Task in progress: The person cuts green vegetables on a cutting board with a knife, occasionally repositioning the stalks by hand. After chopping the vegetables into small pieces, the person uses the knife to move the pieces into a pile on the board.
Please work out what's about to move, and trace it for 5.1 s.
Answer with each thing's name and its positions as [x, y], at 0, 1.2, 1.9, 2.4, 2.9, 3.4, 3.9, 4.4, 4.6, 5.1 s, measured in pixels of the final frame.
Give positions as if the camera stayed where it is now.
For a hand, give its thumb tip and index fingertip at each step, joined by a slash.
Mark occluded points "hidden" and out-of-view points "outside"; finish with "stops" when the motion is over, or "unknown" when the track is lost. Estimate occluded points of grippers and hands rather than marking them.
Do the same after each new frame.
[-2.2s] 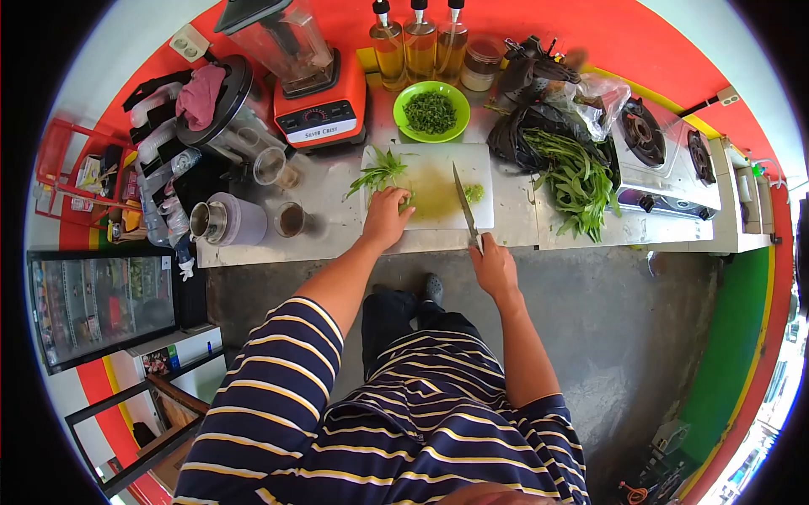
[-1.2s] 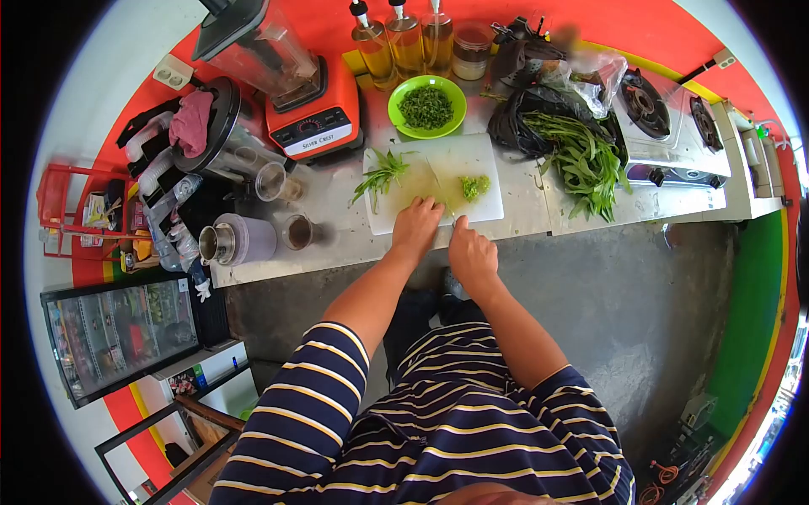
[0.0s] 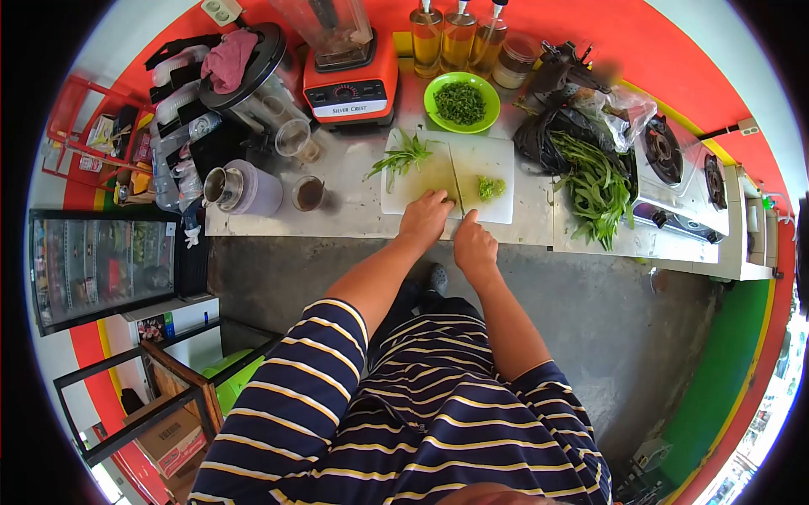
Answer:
kitchen knife: [459, 194] [455, 189] [452, 192] [451, 195] [447, 191] [446, 189] [443, 192] stops
green vegetable stalk: [455, 202] [451, 198] [449, 199] [448, 199] [446, 201] [442, 201] [439, 199] [437, 200] stops
left hand: [439, 211]/[448, 205] [441, 193]/[444, 193] [439, 198]/[444, 197] [437, 196]/[442, 194] [439, 202]/[440, 198] [434, 202]/[437, 197] [434, 204]/[433, 196] [436, 201]/[432, 196] [435, 204]/[430, 197] [428, 202]/[429, 194]
right hand: [466, 228]/[474, 221] [460, 220]/[468, 214] [456, 225]/[464, 217] [454, 228]/[462, 220] [449, 227]/[459, 220] [450, 219]/[460, 210] [447, 223]/[457, 215] [444, 232]/[453, 224] [446, 222]/[455, 213] [442, 226]/[452, 214]

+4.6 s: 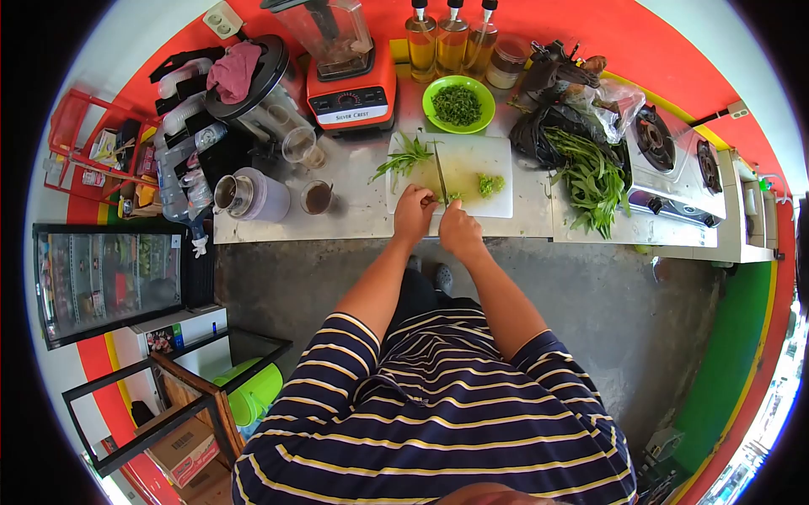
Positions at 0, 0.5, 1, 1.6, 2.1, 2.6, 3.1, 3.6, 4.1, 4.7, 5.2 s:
kitchen knife: [444, 189] [442, 193] [440, 200] [439, 195] [477, 191] [452, 195] [449, 195] [448, 192] [448, 196] stops
right hand: [449, 219]/[457, 210] [446, 223]/[455, 211] [445, 231]/[454, 220] [446, 228]/[457, 215] [474, 216]/[488, 213] [453, 226]/[465, 222] [456, 226]/[464, 215] [457, 215]/[465, 206] [455, 227]/[465, 212] [453, 229]/[460, 218] [452, 236]/[460, 223]

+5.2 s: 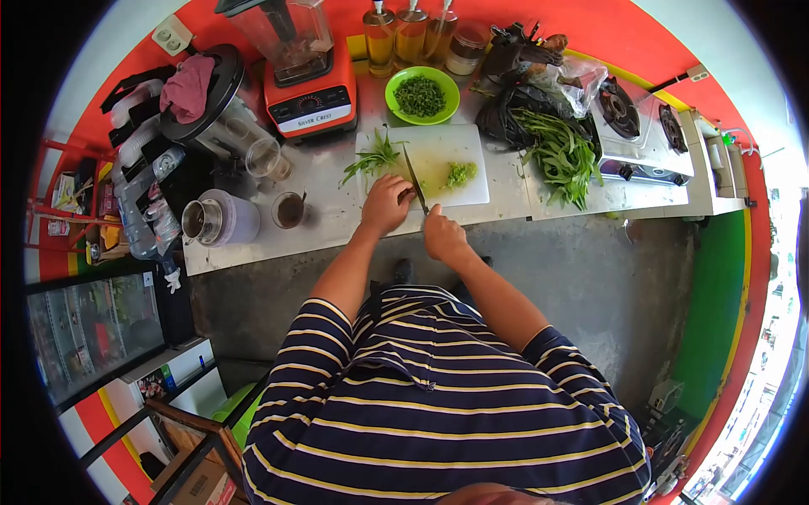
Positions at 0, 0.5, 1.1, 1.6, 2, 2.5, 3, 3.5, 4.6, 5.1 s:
kitchen knife: [418, 192] [436, 184] [455, 193] [461, 189] [477, 180] [452, 192] [441, 201] [435, 190] [433, 183] [431, 189]
green vegetable stalk: hidden hidden hidden [372, 158] [378, 162] [420, 190] stops
left hand: [413, 192]/[410, 187] [403, 179]/[403, 179] [386, 165]/[391, 169] [370, 157]/[367, 147] [377, 159]/[372, 154] [413, 193]/[415, 187] stops
right hand: [432, 230]/[439, 215] [446, 214]/[456, 204] [469, 220]/[473, 212] [480, 216]/[482, 210] [491, 208]/[494, 208] [468, 213]/[470, 215] [455, 228]/[457, 213] [452, 220]/[456, 200] [454, 210]/[455, 200] [449, 218]/[452, 205]

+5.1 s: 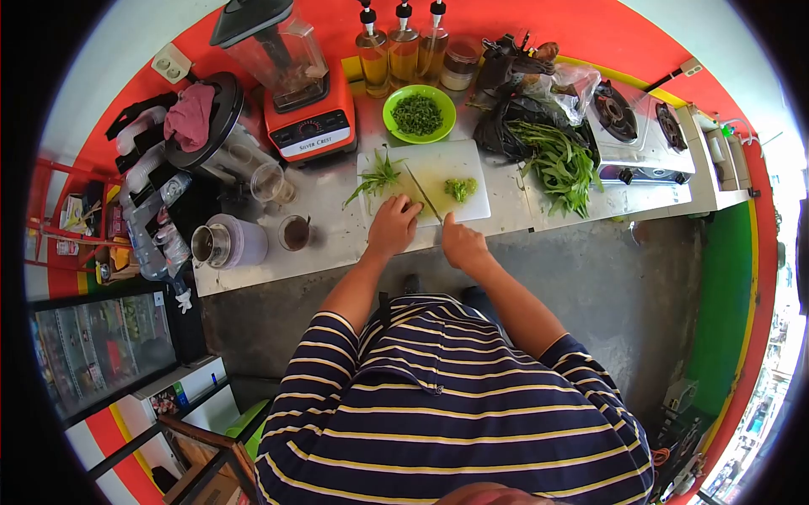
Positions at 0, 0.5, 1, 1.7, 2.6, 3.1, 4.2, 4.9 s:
kitchen knife: [432, 207] [429, 208] [428, 210] [420, 200] [422, 209] [458, 199] [430, 215] [429, 211]
left hand: [412, 216]/[419, 205] [412, 214]/[420, 203] [412, 212]/[415, 200] [412, 213]/[414, 203] [412, 210]/[411, 202] [421, 202]/[417, 198] [416, 213]/[417, 207] [406, 220]/[414, 209]
right hand: [451, 234]/[454, 221] [449, 236]/[452, 227] [446, 239]/[449, 225] [437, 228]/[442, 218] [439, 239]/[444, 223] [468, 228]/[475, 219] [445, 241]/[449, 230] [445, 236]/[450, 221]

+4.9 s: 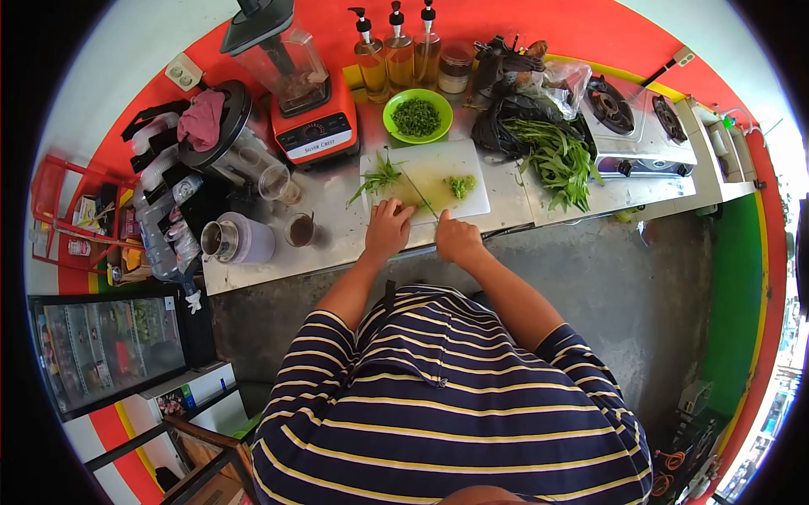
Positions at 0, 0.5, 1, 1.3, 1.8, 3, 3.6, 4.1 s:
left hand: [406, 217]/[414, 205] [407, 217]/[414, 206] [407, 215]/[414, 205] [412, 210]/[415, 202] stops

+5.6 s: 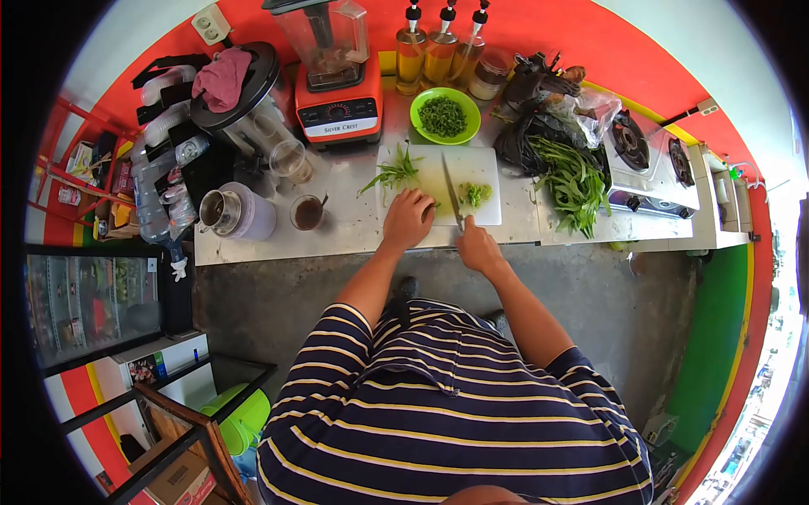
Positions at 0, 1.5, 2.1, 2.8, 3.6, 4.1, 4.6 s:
kitchen knife: [455, 203] [456, 202] [447, 218] [476, 213] [525, 211] [519, 218] [541, 234]
leafy green sprig: hidden hidden [388, 180] [394, 178] [384, 188] [394, 189] [427, 205]
left hand: [433, 207]/[431, 201] [430, 203]/[430, 198] [426, 198]/[420, 199] [422, 198]/[418, 190] [376, 190]/[373, 186] [397, 192]/[395, 189] [430, 206]/[429, 190]
right hand: [465, 234]/[471, 226] [458, 232]/[466, 223] [455, 245]/[458, 237] [485, 244]/[490, 238] [527, 246]/[529, 240] [524, 248]/[525, 241] [541, 264]/[541, 262]

